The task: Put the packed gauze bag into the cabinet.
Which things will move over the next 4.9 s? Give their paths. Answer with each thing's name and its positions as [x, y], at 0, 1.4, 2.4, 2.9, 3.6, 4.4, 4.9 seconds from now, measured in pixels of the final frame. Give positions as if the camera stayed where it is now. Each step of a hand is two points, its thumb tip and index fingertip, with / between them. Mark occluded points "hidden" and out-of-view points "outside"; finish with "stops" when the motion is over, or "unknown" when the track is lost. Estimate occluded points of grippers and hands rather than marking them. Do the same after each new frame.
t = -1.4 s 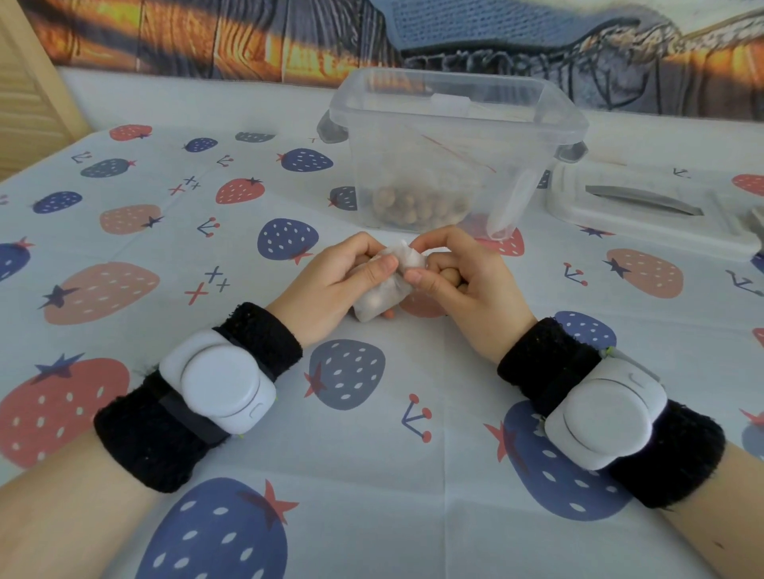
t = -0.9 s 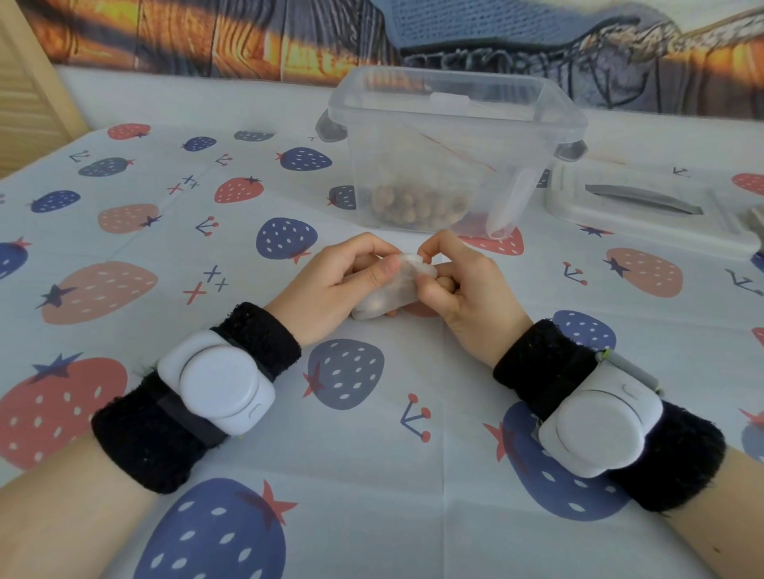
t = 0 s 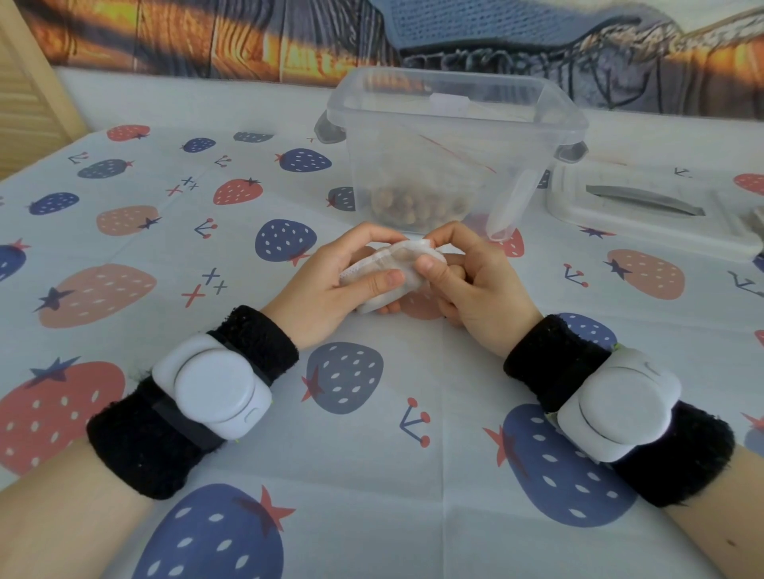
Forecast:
handful of round beige seeds: [455, 273] hidden [482, 281] [483, 281] [481, 283] hidden hidden
left hand: [405, 272]/[411, 244] [381, 278]/[388, 254] [395, 252]/[400, 273] [404, 254]/[402, 268] [397, 251]/[389, 284] [559, 206]/[529, 251] [719, 240]/[713, 284]
right hand: [418, 254]/[427, 258] [414, 269]/[408, 274] [451, 232]/[457, 256] [454, 230]/[457, 255] [452, 232]/[455, 257] [607, 155]/[613, 181] outside

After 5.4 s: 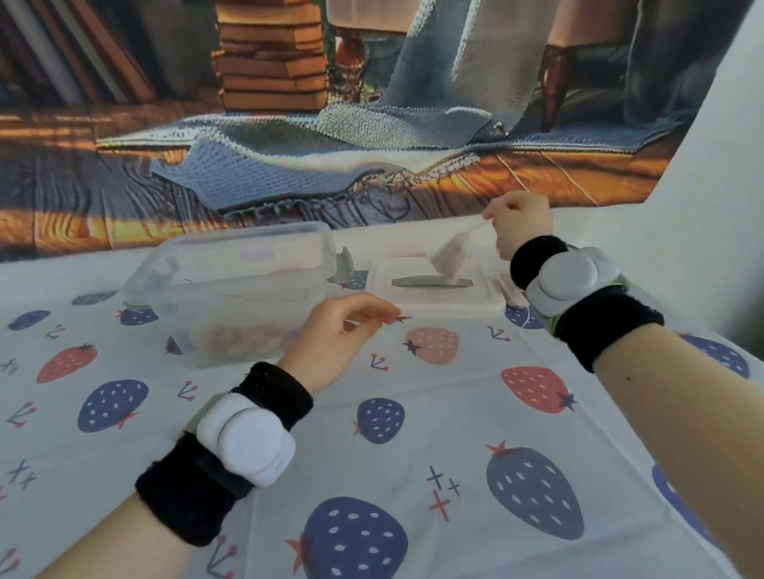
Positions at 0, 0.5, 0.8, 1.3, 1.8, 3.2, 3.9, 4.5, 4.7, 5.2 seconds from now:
white gauze drawstring bag: [451, 257] [620, 300] [621, 317] [597, 315] stops
white gauze drawstring bag: hidden hidden hidden hidden hidden [253, 273] [278, 372] [267, 369] [271, 370] [286, 382]
clear plastic storage box: [239, 295] [239, 295] [239, 295] [239, 295] [224, 294] [218, 313] stops
left hand: [376, 320]/[401, 315] [360, 327]/[394, 322] [359, 331]/[390, 329] [275, 286]/[304, 273] [205, 307]/[231, 311] [221, 283]/[217, 250] [258, 387]/[255, 359] [244, 371]/[246, 381] [250, 375]/[252, 384] [280, 412]/[261, 350]
right hand: [500, 213]/[480, 220] [556, 305]/[555, 292] [551, 317]/[540, 321] [451, 276]/[437, 288] [333, 248]/[318, 261] [330, 258]/[320, 273] [333, 369]/[318, 374] [310, 358]/[306, 371] [309, 361]/[294, 372] [314, 365]/[339, 389]

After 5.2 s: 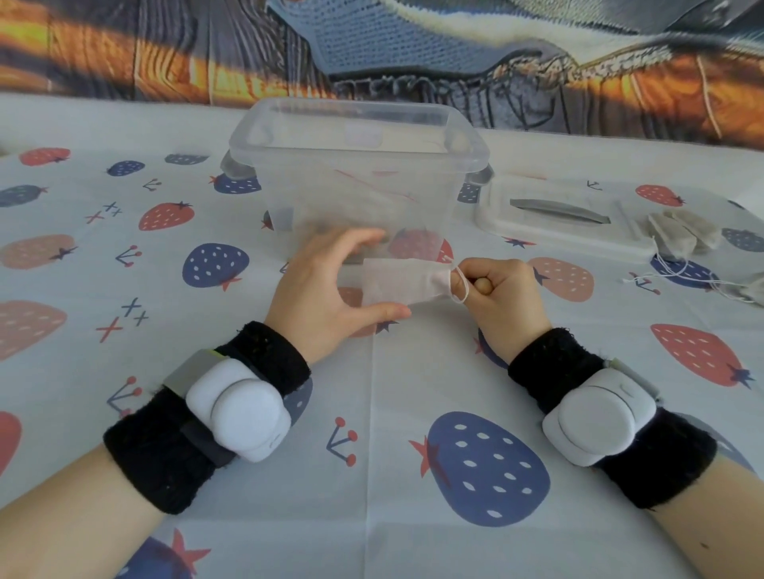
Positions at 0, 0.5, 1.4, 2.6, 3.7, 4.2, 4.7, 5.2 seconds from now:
white gauze drawstring bag: [403, 282] [396, 282] [378, 263] [402, 307] [400, 300] [410, 299] stops
handful of round beige seeds: [482, 285] [479, 288] hidden hidden [461, 293] [472, 289] [487, 285] [493, 299]
left hand: [411, 309]/[386, 238] [398, 300]/[391, 275] [389, 276]/[381, 260] [407, 295]/[404, 283] [395, 292]/[393, 285] [401, 289]/[397, 282] [396, 289]/[394, 282] [394, 286]/[394, 284]
right hand: [441, 269]/[462, 302] [438, 262]/[450, 288] [466, 229]/[486, 283] [430, 258]/[418, 236] [435, 285]/[459, 307] [455, 265]/[463, 286] [440, 258]/[446, 248] [476, 275]/[458, 256]

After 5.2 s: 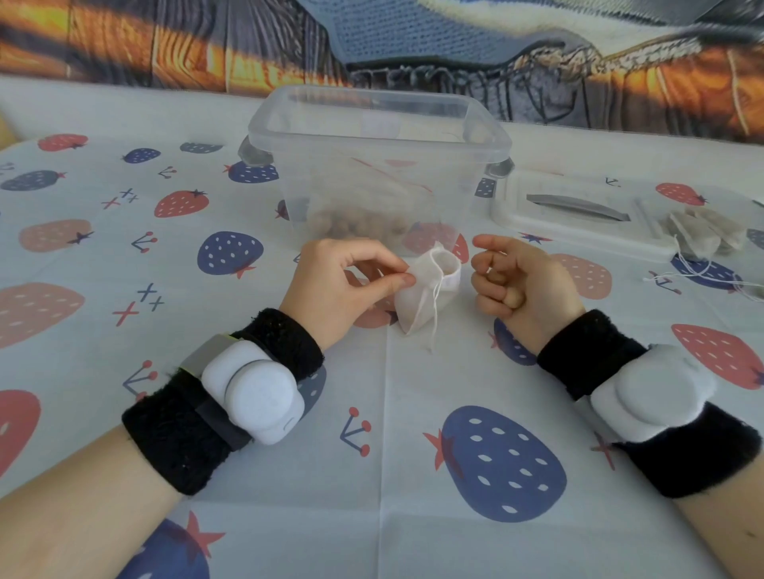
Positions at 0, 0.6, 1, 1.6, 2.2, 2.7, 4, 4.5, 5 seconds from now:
white gauze drawstring bag: [425, 290] [426, 292] [425, 297] [426, 294] [423, 296] [416, 295] [429, 291] [357, 270] [318, 272]
handful of round beige seeds: [510, 294] [477, 276] [450, 263] [458, 256] [465, 250] hidden hidden hidden hidden
left hand: [410, 277]/[411, 275] [413, 280]/[412, 277] [416, 286]/[415, 282] [414, 284]/[412, 280] [415, 282]/[414, 280] [408, 279]/[406, 276] [417, 287]/[411, 282] [335, 253]/[335, 251] [304, 232]/[298, 226]
right hand: [492, 269]/[475, 249] [478, 241]/[480, 241] [441, 262]/[436, 250] [502, 266]/[503, 239] [454, 253]/[460, 248] [469, 277]/[448, 264] [441, 262]/[441, 256] [446, 116]/[410, 105] [400, 175]/[370, 187]

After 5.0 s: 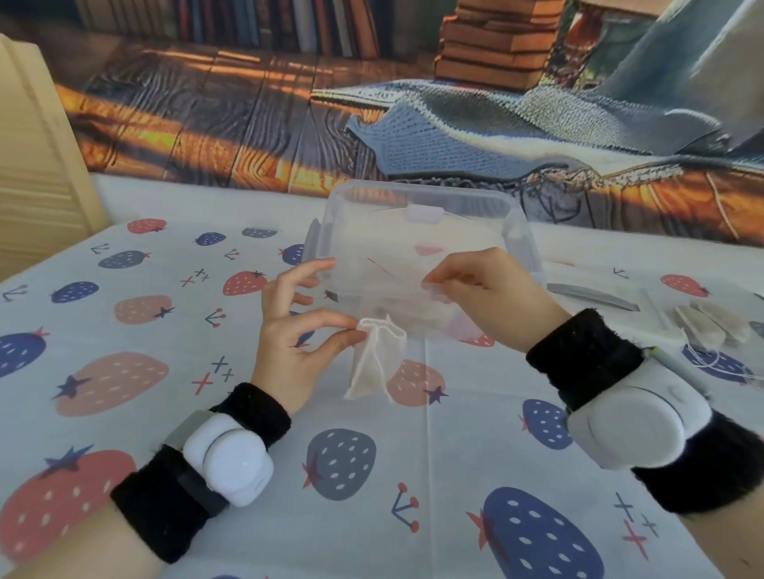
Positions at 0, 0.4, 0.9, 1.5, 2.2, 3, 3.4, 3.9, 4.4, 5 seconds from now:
white gauze drawstring bag: [376, 358] [368, 363] [364, 361] [365, 363] [369, 362] [367, 362] [369, 361] [362, 346] [362, 346] [368, 351]
zip bag of round seeds: [398, 294] [383, 291] [389, 288] [382, 291] [385, 294] [381, 293] [377, 292] [394, 291] stops
handful of round beige seeds: hidden hidden hidden [404, 298] [410, 308] [405, 302] [406, 289] [414, 271] [437, 297] [472, 337]
left hand: [367, 325]/[362, 319] [360, 326]/[358, 321] [357, 326]/[355, 320] [359, 328]/[359, 320] [359, 330]/[360, 321] [359, 327]/[359, 321] [359, 329]/[361, 326] [347, 319]/[349, 317] [353, 324]/[347, 316] [353, 331]/[353, 330]
right hand: [443, 280]/[419, 289] [408, 309]/[392, 309] [399, 295]/[392, 291] [386, 310]/[376, 308] [393, 320]/[401, 323] [395, 312]/[399, 320] [386, 298]/[399, 309] [390, 281]/[390, 288] [415, 188]/[436, 231] [438, 296]/[451, 326]

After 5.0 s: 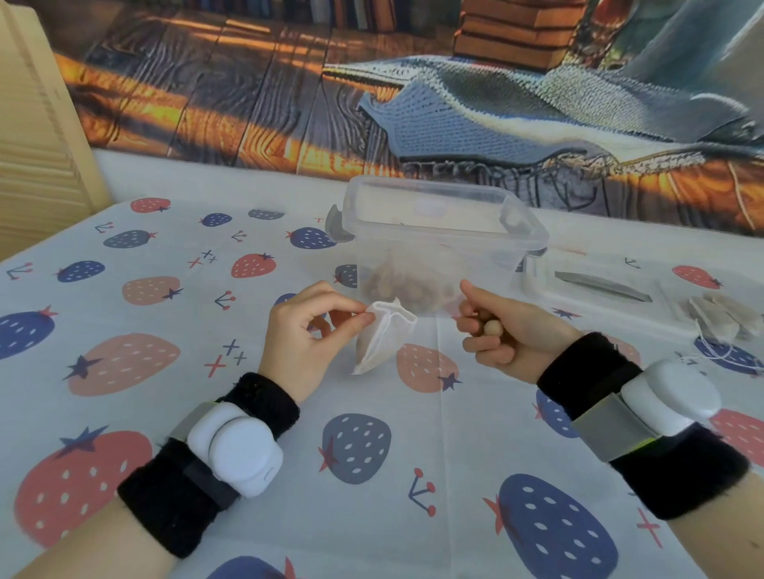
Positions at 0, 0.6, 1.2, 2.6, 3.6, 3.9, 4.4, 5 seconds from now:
white gauze drawstring bag: [384, 337] [388, 345] [385, 345] [378, 347] [395, 350] [393, 352] [399, 350] [394, 353]
handful of round beige seeds: [491, 325] [472, 332] [452, 339] [440, 349] [455, 337] [450, 329] [441, 316] [413, 322]
left hand: [369, 316]/[370, 316] [377, 329]/[373, 326] [375, 327]/[375, 324] [376, 331]/[377, 331] [387, 344]/[382, 328] [384, 343]/[378, 336] stops
right hand: [456, 283]/[469, 313] [434, 299]/[437, 343] [416, 323]/[409, 303] [402, 338]/[389, 316] [425, 314]/[427, 343] [454, 290]/[462, 337] [430, 311]/[435, 317] [418, 321]/[406, 293]

